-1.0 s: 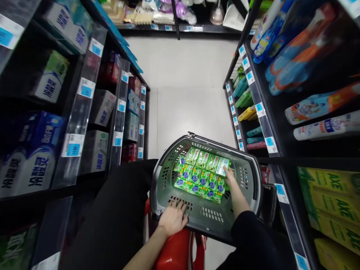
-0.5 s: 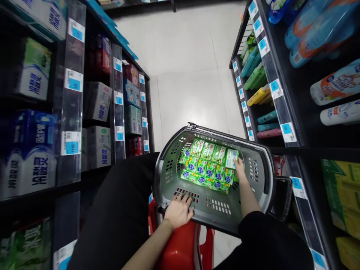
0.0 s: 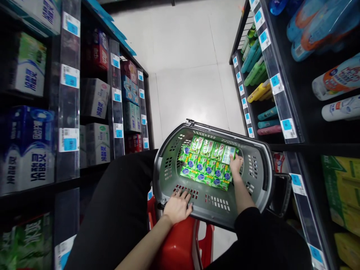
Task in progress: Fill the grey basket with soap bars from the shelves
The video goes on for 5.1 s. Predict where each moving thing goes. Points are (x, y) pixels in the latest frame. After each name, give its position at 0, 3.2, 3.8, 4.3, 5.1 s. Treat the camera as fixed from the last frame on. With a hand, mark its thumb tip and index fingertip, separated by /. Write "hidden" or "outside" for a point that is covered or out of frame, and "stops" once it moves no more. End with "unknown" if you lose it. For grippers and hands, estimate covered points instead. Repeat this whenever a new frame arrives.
green soap bar pack: hidden hidden (239, 164) (236, 157) (240, 156)

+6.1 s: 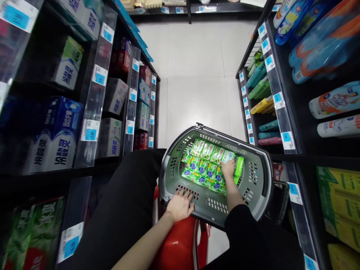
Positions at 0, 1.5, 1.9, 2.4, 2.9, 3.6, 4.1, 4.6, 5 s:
green soap bar pack: (228, 157) (234, 159) (234, 160) (235, 158) (234, 162) stops
green soap bar pack: (217, 154) (217, 154) (217, 154) (217, 154) (218, 155) (230, 158) stops
right hand: (221, 162)/(232, 161) (229, 162)/(245, 160) (231, 162)/(246, 161) (228, 158)/(240, 157) (213, 157)/(222, 159) (226, 161)/(233, 161) (206, 154)/(214, 153) (206, 156)/(211, 156) (232, 191)/(236, 191)

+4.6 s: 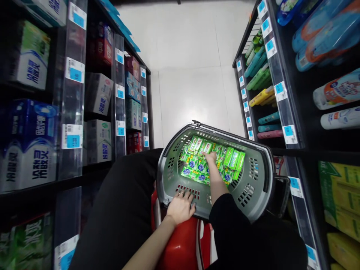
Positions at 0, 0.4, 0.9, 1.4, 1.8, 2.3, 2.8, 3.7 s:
green soap bar pack: hidden (241, 183) (243, 170) (243, 173) (243, 173) (243, 173) (243, 173) hidden
right hand: (205, 153)/(210, 153) (233, 187)/(237, 187) (239, 177)/(245, 171) (221, 163)/(226, 168) (190, 142)/(204, 142) (212, 151)/(219, 150) (217, 151)/(227, 148) (230, 166)/(239, 153)

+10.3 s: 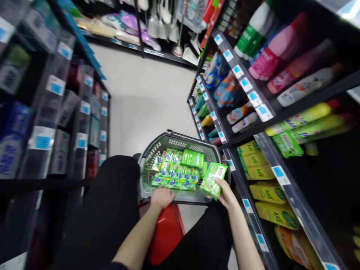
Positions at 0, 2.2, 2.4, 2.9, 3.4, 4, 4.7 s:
green soap bar pack: (214, 180) (180, 154) stops
green soap bar pack: (287, 144) (283, 142) (294, 151) (317, 219) (240, 161) (174, 154) (177, 157)
right hand: (213, 179)/(209, 177) (285, 143)/(290, 141) (296, 155)/(300, 150) (298, 192)/(281, 194) (239, 168)/(227, 165) (172, 159)/(177, 155) (174, 159)/(179, 152)

